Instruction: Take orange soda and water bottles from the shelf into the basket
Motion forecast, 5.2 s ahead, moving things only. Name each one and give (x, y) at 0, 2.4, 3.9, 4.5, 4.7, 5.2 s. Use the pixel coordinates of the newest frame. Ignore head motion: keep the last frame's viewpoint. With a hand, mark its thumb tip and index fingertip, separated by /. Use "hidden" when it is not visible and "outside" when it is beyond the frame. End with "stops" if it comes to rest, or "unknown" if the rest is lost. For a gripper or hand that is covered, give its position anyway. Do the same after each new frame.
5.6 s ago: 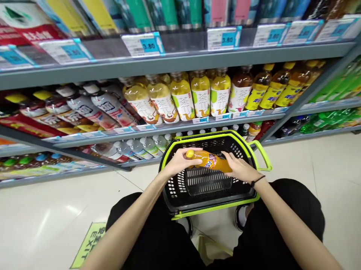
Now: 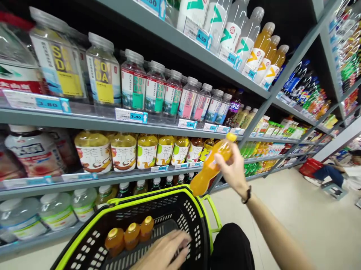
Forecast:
orange soda bottle with yellow cap: (213, 165) (180, 206) (152, 220) (160, 227) (160, 226) (149, 222)
right hand: (217, 154)/(221, 145) (178, 205)/(186, 187) (160, 235)/(144, 241) (167, 227)/(147, 264) (167, 226)/(147, 262) (160, 223)/(145, 236)

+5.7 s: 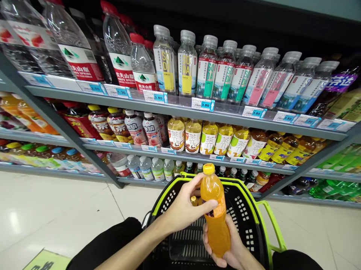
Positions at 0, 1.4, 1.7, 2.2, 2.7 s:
orange soda bottle with yellow cap: (215, 211) (203, 190) (207, 191) (203, 187) (210, 202)
left hand: (217, 201)/(215, 179) (184, 160)/(198, 156) (184, 163)/(201, 159) (184, 166)/(198, 157) (217, 205)/(212, 186)
right hand: (221, 210)/(205, 230) (214, 217)/(225, 195) (227, 209)/(239, 199) (223, 210)/(219, 201) (231, 197)/(225, 200)

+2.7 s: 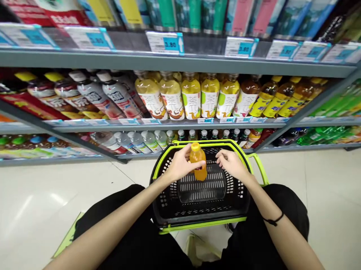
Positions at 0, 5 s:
orange soda bottle with yellow cap: (198, 162) (214, 178)
right hand: (220, 156)/(215, 159) outside

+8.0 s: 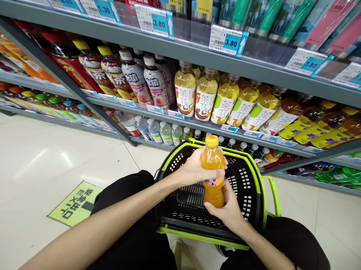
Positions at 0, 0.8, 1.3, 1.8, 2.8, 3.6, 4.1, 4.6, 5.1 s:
orange soda bottle with yellow cap: (213, 173) (213, 174) (208, 171) (213, 172) (209, 165) (214, 166) (212, 161) (213, 161) (219, 162)
left hand: (226, 175)/(223, 156) (227, 176)/(222, 157) (214, 157)/(214, 141) (197, 135)/(220, 143) (183, 124)/(206, 136) (186, 127)/(204, 138) (186, 126)/(205, 131) (185, 129)/(207, 127) (202, 142)/(206, 128)
right hand: (205, 203)/(214, 183) (205, 204)/(213, 181) (221, 197)/(204, 193) (226, 186)/(206, 194) (230, 191)/(223, 176) (234, 187)/(245, 178) (223, 188)/(234, 171) (232, 183)/(217, 182) (236, 178)/(213, 193)

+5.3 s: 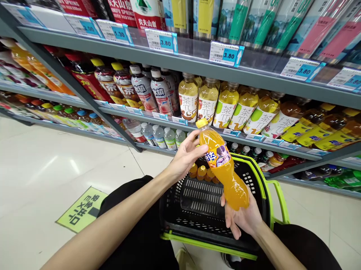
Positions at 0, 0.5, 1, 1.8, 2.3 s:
orange soda bottle with yellow cap: (223, 165) (224, 168) (225, 168) (216, 163) (219, 164)
left hand: (208, 148)/(208, 132) (210, 147)/(208, 135) (210, 141)/(215, 138) (201, 137)/(206, 130) (206, 144)/(210, 135)
right hand: (241, 182)/(221, 206) (237, 190)/(231, 218) (249, 182)/(226, 204) (229, 193)/(239, 180) (239, 186)/(252, 175)

